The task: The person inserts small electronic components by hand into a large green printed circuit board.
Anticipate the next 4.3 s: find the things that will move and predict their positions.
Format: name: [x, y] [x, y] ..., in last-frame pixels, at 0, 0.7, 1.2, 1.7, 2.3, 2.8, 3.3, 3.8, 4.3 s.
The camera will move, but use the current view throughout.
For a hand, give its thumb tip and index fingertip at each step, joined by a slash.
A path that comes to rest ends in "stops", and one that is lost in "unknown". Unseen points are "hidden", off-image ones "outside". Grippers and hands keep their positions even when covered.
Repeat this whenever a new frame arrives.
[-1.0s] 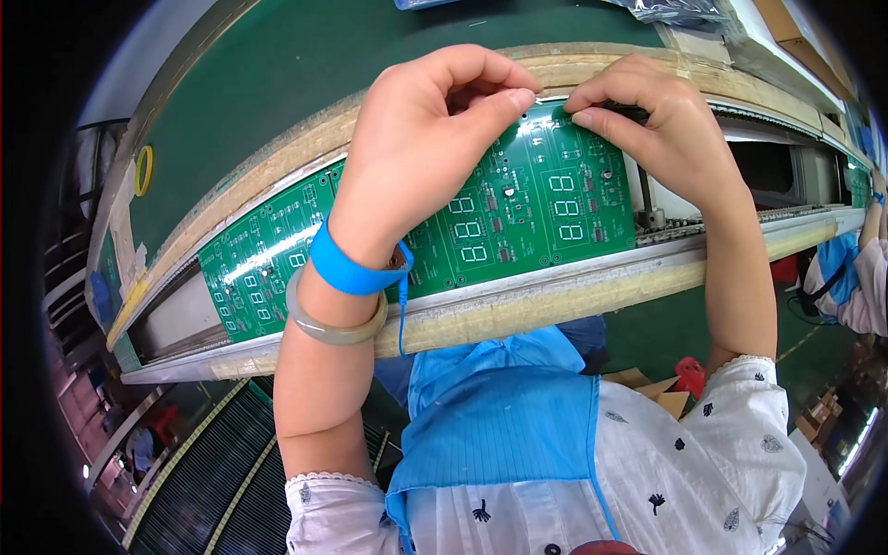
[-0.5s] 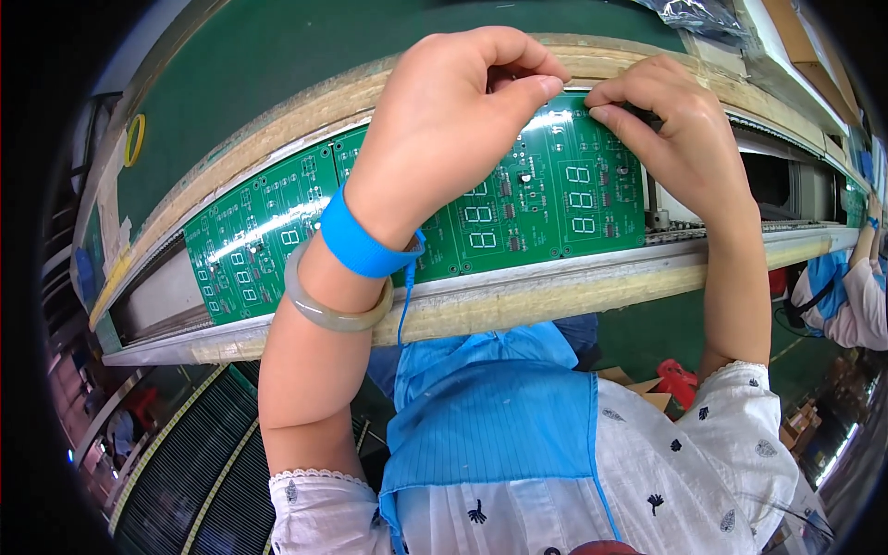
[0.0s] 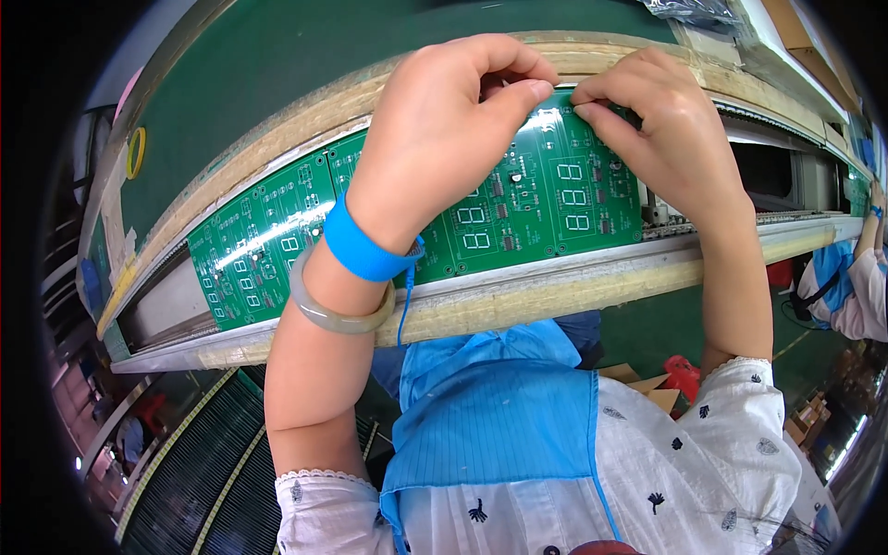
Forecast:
small leaded electronic component: [558, 86] [564, 85] [562, 85] [562, 104] hidden hidden hidden [568, 110] hidden
left hand: [541, 91]/[538, 76] [550, 86]/[548, 75] [546, 85]/[543, 76] [547, 98]/[552, 86] [553, 101]/[554, 100] [545, 104]/[543, 102] [539, 103]/[542, 100] [554, 101]/[558, 101] [530, 25]/[537, 13]
right hand: [595, 112]/[591, 96] [598, 114]/[590, 97] [596, 109]/[595, 92] [608, 84]/[605, 67] [619, 80]/[620, 73] [621, 77]/[622, 69] [625, 75]/[627, 67] [632, 69]/[630, 61] [618, 24]/[613, 19]

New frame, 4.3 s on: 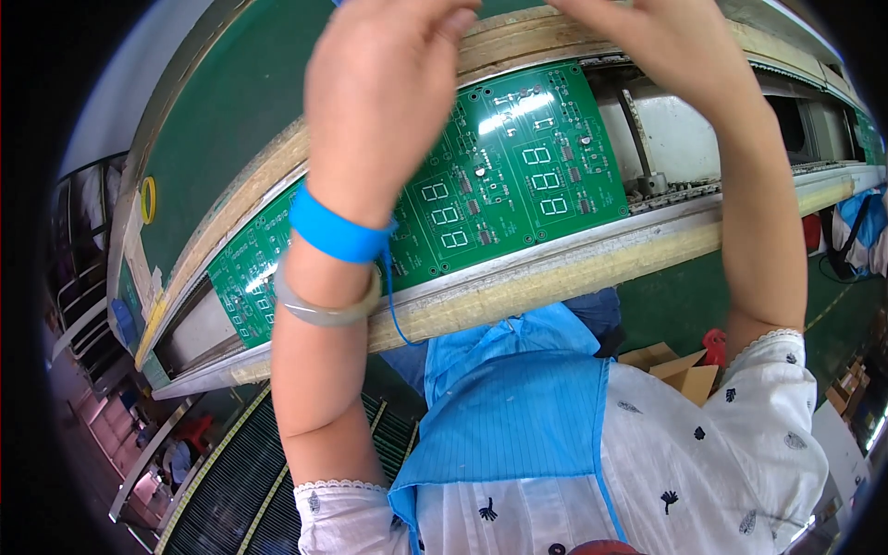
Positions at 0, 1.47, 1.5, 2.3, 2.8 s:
small leaded electronic component: hidden [425, 7] [425, 7] [454, 58] [453, 63]
left hand: [461, 18]/[466, 5] outside outside/[404, 3] [433, 72]/[450, 45] [443, 82]/[449, 48]
right hand: outside outside outside [545, 44]/[525, 23] [541, 43]/[528, 28]

